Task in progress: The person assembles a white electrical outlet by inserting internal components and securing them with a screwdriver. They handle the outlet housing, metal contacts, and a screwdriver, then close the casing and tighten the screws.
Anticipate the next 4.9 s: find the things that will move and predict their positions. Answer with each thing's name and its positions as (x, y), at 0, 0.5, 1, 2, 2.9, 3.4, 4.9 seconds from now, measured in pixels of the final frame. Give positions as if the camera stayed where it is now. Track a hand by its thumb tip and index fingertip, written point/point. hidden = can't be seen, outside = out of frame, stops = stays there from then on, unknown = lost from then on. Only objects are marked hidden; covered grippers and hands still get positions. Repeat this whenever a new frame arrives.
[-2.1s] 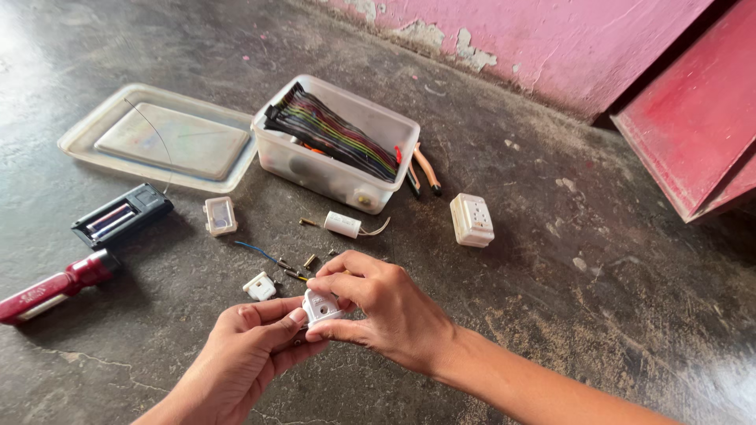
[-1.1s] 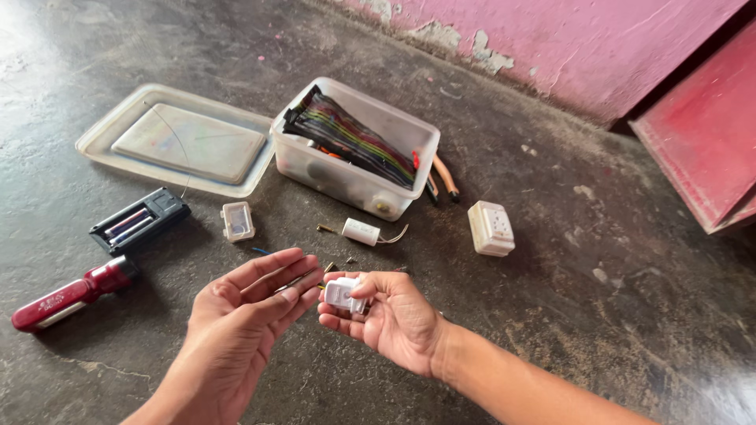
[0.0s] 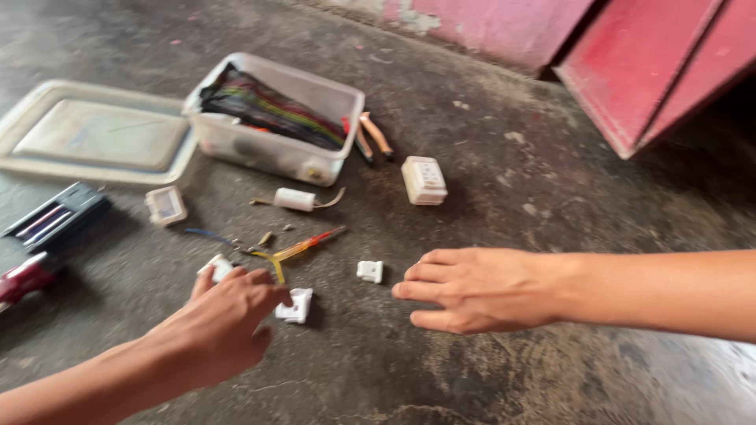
white hinged outlet box: (424, 181) (424, 181) (424, 181) (441, 262) (425, 280) (409, 251) (434, 260)
left hand: (262, 334)/(285, 306) (353, 329)/(379, 281) (371, 307)/(398, 233) (439, 302)/(424, 244) (439, 321)/(417, 257) (386, 288)/(369, 265) (405, 321)/(412, 269)
right hand: (450, 319)/(420, 310) (479, 305)/(476, 294) (467, 231)/(450, 210) (454, 297)/(434, 241) (441, 320)/(413, 253) (422, 288)/(423, 217) (473, 288)/(459, 283)

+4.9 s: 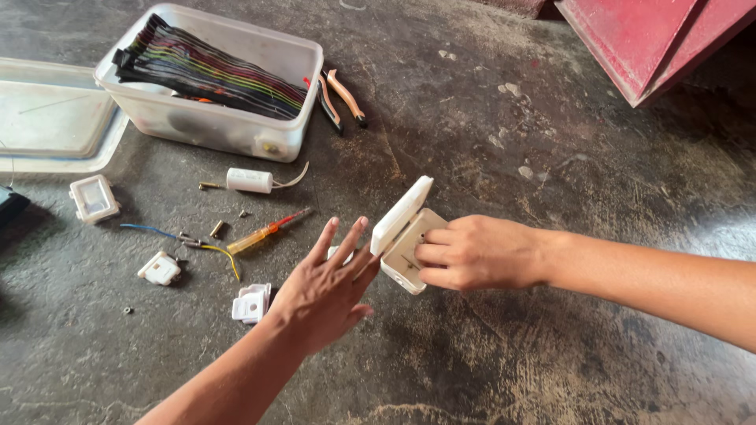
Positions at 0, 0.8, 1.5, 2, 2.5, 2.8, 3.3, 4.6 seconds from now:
white hinged outlet box: (405, 242) (394, 258) (359, 271) (312, 271) (339, 278) (339, 278) (339, 278) (312, 276)
orange and red tester screwdriver: (268, 230) (268, 230) (268, 230) (268, 230) (266, 226) (260, 233) (263, 173) (349, 260)
small white insert with square hole: (159, 269) (159, 269) (115, 238) stops
blue and yellow wire: (187, 240) (187, 240) (152, 210) stops
left hand: (373, 311)/(380, 253) (260, 315)/(292, 283) (134, 306)/(165, 258) (238, 252)/(236, 209) (234, 250)/(239, 208) (235, 261)/(240, 216) (240, 274)/(235, 218) (311, 270)/(286, 246)
right hand: (447, 272)/(430, 268) (440, 276)/(427, 273) (403, 291)/(389, 290) (316, 340)/(328, 302) (281, 214)/(279, 215) (281, 236)/(270, 212) (306, 177)/(253, 159) (354, 249)/(361, 241)

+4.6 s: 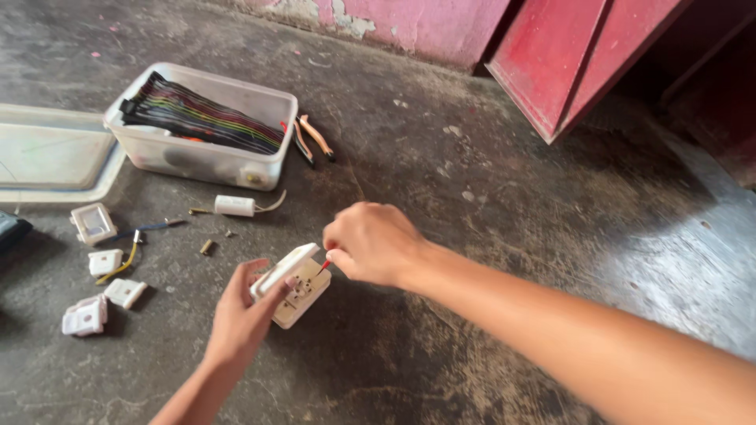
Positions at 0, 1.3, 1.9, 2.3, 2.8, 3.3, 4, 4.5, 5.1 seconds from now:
white hinged outlet box: (292, 286) (286, 275) (273, 273) (281, 285) (283, 283) (280, 279) (266, 305) (257, 294) (258, 298)
orange and red tester screwdriver: (326, 264) (300, 266) (288, 273) (288, 280) (288, 289) (299, 301) (297, 327) (327, 279) (322, 321)
left hand: (291, 280)/(268, 261) (278, 265)/(263, 259) (255, 281)/(250, 272) (260, 290)/(258, 274) (273, 304)/(245, 286) (254, 294)/(243, 268) (212, 284)/(207, 261) (204, 280)/(207, 262) (236, 278)/(211, 246)
right hand: (330, 255)/(335, 248) (313, 257)/(311, 252) (302, 277)/(309, 265) (305, 290)/(300, 278) (301, 296)/(308, 283) (322, 304)/(318, 291) (307, 329)/(319, 308) (338, 284)/(341, 265) (288, 340)/(249, 261)

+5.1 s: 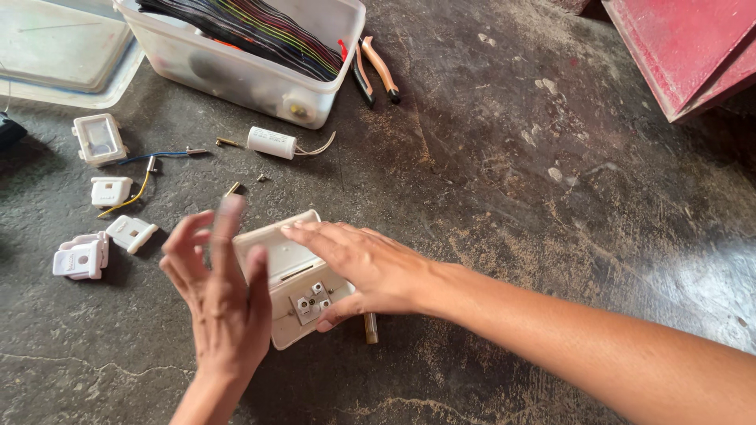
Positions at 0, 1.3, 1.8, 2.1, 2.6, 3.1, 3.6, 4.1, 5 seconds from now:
white hinged outlet box: (293, 280) (289, 274) (288, 282) (288, 281) (291, 275) (290, 262) stops
left hand: (268, 250)/(240, 204) (318, 326)/(293, 249) (318, 327)/(292, 251) (317, 327)/(291, 251) (323, 329)/(273, 234) (316, 325)/(271, 231) (318, 326)/(269, 233) stops
right hand: (322, 333)/(284, 227) (339, 283)/(343, 285) (325, 280)/(321, 274) (332, 288)/(333, 282) (333, 282)/(340, 270) (336, 276)/(341, 258) (339, 269)/(344, 257) (337, 273)/(333, 248) (340, 272)/(341, 265)

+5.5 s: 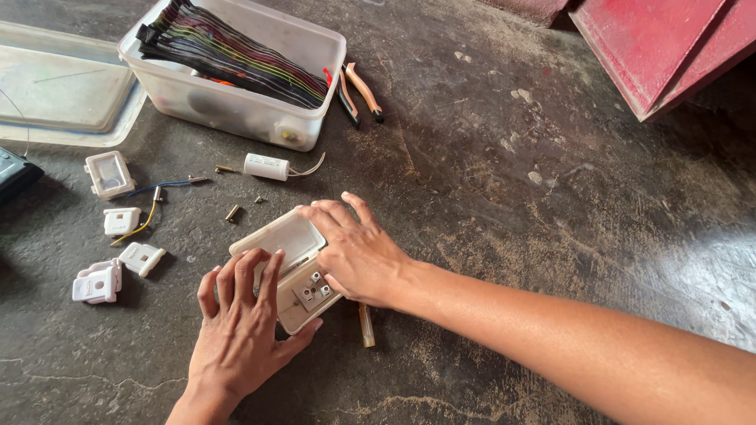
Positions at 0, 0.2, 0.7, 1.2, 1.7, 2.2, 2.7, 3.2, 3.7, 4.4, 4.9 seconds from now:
right hand: (334, 280)/(340, 271) (331, 266)/(332, 265) (336, 271)/(340, 265) (337, 269)/(337, 267) (335, 268)/(346, 264) (339, 270)/(343, 255) (334, 268)/(336, 264) (335, 269)/(342, 262) (335, 271)/(341, 264) (337, 271)/(334, 264) (335, 270)/(334, 265)

